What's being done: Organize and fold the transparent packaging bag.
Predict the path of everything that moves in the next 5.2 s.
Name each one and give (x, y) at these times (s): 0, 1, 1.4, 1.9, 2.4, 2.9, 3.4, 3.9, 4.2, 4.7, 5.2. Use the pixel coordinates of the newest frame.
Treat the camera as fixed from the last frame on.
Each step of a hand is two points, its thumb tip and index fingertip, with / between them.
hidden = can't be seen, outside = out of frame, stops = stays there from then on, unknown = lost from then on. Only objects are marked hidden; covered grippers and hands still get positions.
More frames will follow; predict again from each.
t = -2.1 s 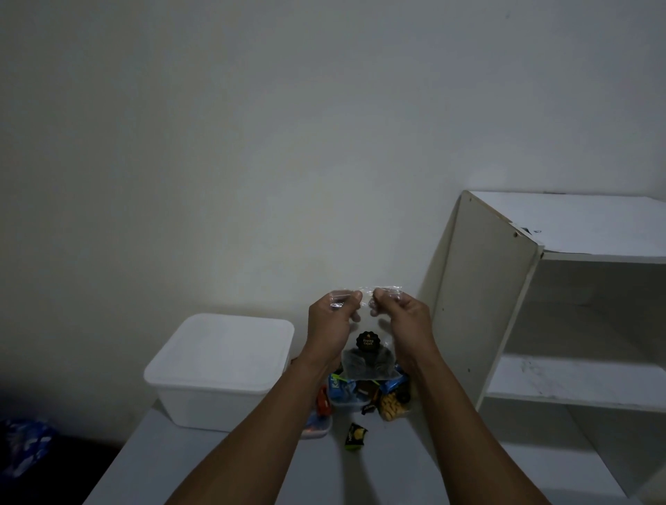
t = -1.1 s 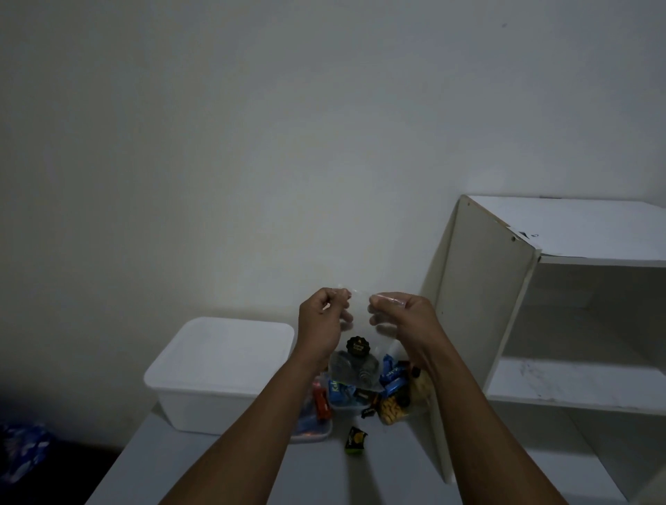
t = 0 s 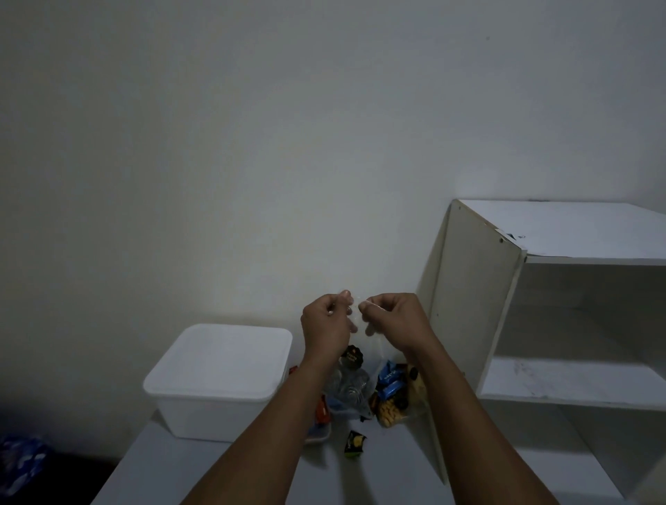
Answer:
clear bag of dark cookies: (353, 359) (365, 346) (361, 349) (359, 369) (356, 369) (359, 396) outside outside outside outside outside
clear bag of small golden crackers: (394, 411) (394, 411) (394, 411) (394, 411) (394, 411) (394, 411) (394, 411) (394, 411) (394, 411) (394, 411) (408, 398)
left hand: (344, 290)/(353, 302) (342, 294)/(349, 303) (333, 298)/(344, 300) (336, 320)/(344, 326) (331, 319)/(341, 325) (333, 348)/(336, 351) outside/(347, 504) outside outside (381, 435)/(372, 409) (401, 395)/(405, 398)
right hand: (362, 303)/(361, 314) (392, 294)/(384, 305) (385, 301)/(378, 318) (384, 337)/(376, 346) (383, 319)/(380, 336) (373, 388)/(371, 394) outside/(384, 499) outside outside (406, 426)/(413, 418) (420, 413)/(427, 414)

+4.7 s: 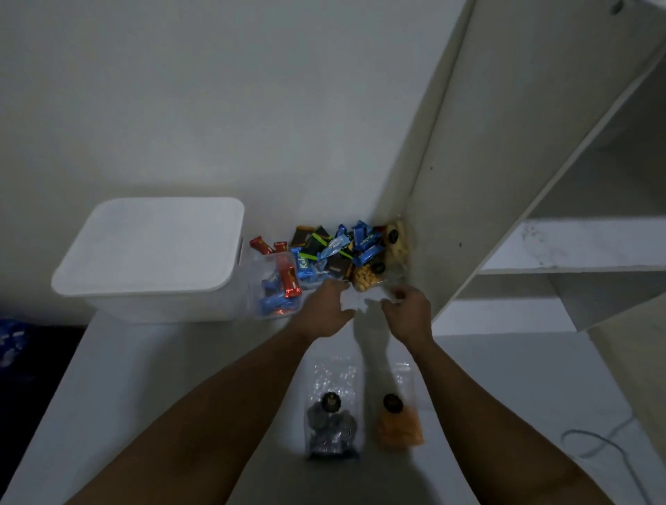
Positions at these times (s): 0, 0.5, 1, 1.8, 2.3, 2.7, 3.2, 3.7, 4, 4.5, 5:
clear bag of small golden crackers: (375, 273) (387, 263) (389, 263) (368, 221) (356, 192) (350, 197) (353, 195) (348, 198) (351, 198) (362, 187) (378, 203)
left hand: (358, 312)/(347, 285) (380, 264)/(384, 265) (381, 261)/(390, 262) (357, 186)/(341, 165) (315, 102)/(330, 112) (320, 102)/(336, 116) (320, 110)/(339, 124) (333, 120)/(346, 129) (341, 116)/(353, 128) (328, 103)/(338, 113) (354, 119)/(373, 135)
right hand: (386, 300)/(393, 290) (399, 279)/(406, 278) (398, 269)/(392, 274) (425, 180)/(403, 186) (393, 108)/(380, 117) (351, 111)/(344, 115) (363, 114)/(354, 122) (368, 117)/(358, 124) (370, 112)/(357, 122) (418, 90)/(382, 110) (374, 129)/(365, 125)

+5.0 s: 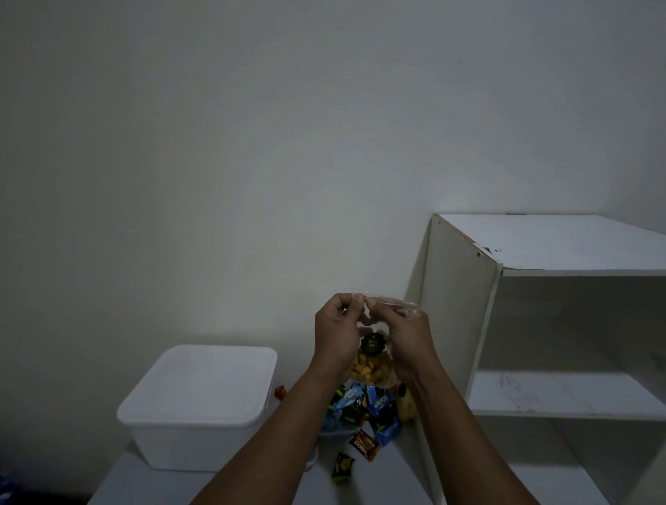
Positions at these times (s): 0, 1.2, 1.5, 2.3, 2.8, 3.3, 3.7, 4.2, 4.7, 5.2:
clear bag of small golden crackers: (373, 343) (366, 343) (361, 349) (359, 359) (355, 361) (352, 366) (353, 376) (347, 371) (332, 426) outside
left hand: (358, 297)/(368, 305) (349, 307)/(336, 308) (348, 305)/(357, 317) (352, 330)/(361, 331) (352, 336)/(357, 328) (344, 337)/(347, 326) (348, 347)/(347, 333) (338, 345)/(345, 328) (318, 413)/(317, 400) outside
right hand: (367, 302)/(363, 300) (387, 308)/(373, 305) (380, 311)/(358, 322) (359, 320)/(355, 326) (360, 337)/(355, 322) (352, 344)/(347, 329) (358, 351)/(351, 358) (343, 367)/(344, 347) (362, 389)/(350, 383) outside

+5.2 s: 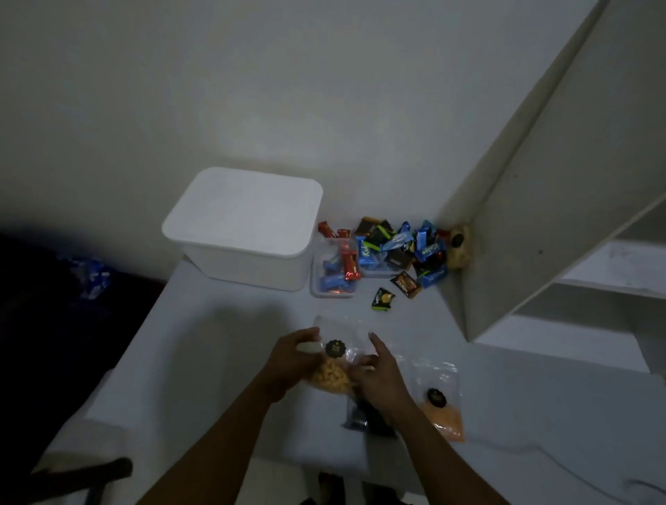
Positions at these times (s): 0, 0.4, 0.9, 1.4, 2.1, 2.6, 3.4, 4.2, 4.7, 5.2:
clear bag of small golden crackers: (335, 355) (315, 375) (317, 381) (322, 386) hidden hidden hidden hidden hidden hidden
clear bag of pale yellow sticks: (459, 246) (459, 246) (459, 246) (459, 246) (465, 236) (465, 234) (475, 218) (464, 208) (472, 194) (468, 186)
left hand: (325, 357)/(318, 330) (312, 389)/(299, 359) (309, 389)/(310, 374) (387, 315)/(382, 297) (461, 225)/(456, 209) (461, 226)/(467, 205) (458, 131)/(473, 139) (482, 104)/(487, 108) (461, 76)/(469, 101) (467, 83)/(465, 97)
right hand: (345, 369)/(368, 333) (326, 392)/(333, 365) (335, 394)/(335, 369) (411, 323)/(417, 305) (457, 254)/(462, 255) (469, 247)/(460, 252) (514, 157)/(505, 158) (525, 108)/(516, 110) (540, 93)/(525, 102) (569, 77)/(530, 99)

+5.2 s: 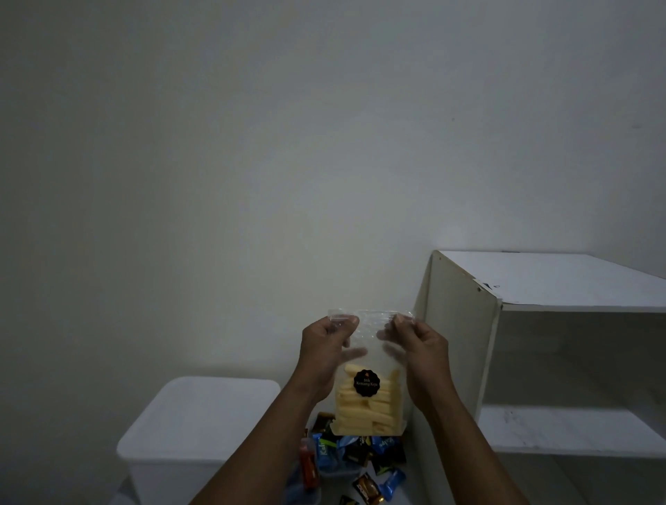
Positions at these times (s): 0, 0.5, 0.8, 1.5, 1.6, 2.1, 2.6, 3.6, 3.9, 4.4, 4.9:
clear bag of pale yellow sticks: (368, 375) (359, 380) (353, 381) (344, 390) (347, 400) (348, 402) (345, 399) (363, 393) (364, 391) (364, 382) (369, 368)
left hand: (354, 319)/(357, 324) (359, 329)/(359, 330) (352, 328)/(350, 328) (347, 328)/(347, 339) (355, 335)/(357, 343) (355, 335)/(358, 347) (350, 333)/(353, 342) (356, 340)/(355, 341) (362, 338)/(363, 339) (359, 329)/(360, 330) (343, 312)/(349, 325)
right hand: (398, 316)/(386, 325) (370, 325)/(367, 328) (371, 323)/(364, 329) (373, 342)/(373, 346) (369, 348)/(369, 353) (359, 338)/(362, 354) (360, 340)/(363, 354) (369, 343)/(368, 345) (374, 337)/(370, 341) (394, 326)/(377, 332) (400, 320)/(385, 318)

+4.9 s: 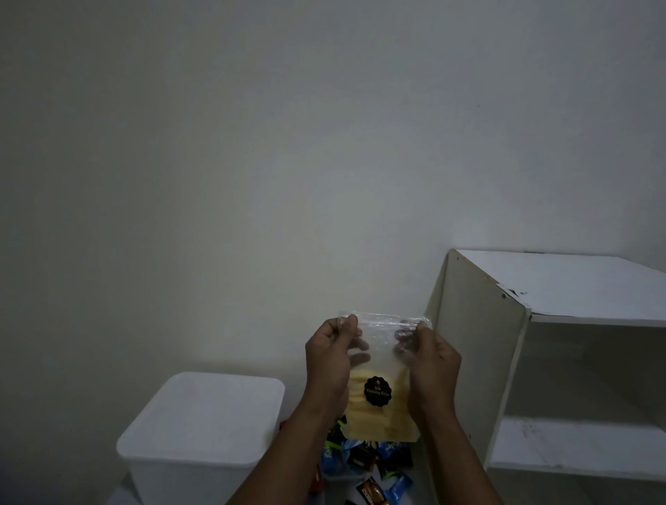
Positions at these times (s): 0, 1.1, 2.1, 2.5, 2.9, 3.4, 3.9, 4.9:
clear bag of pale yellow sticks: (381, 381) (358, 414) (340, 400) (351, 436) (364, 439) (361, 431) (373, 424) (388, 476)
left hand: (353, 317)/(359, 331) (370, 344)/(375, 355) (328, 324)/(333, 342) (360, 359)/(359, 375) (368, 365)/(363, 370) (370, 389)/(370, 387) (365, 412)/(368, 396) (388, 448)/(386, 431)
right hand: (415, 327)/(399, 325) (370, 349)/(372, 364) (385, 363)/(388, 382) (379, 379)/(369, 388) (375, 383)/(366, 393) (376, 379)/(369, 385) (372, 398)/(370, 386) (393, 446)/(389, 425)

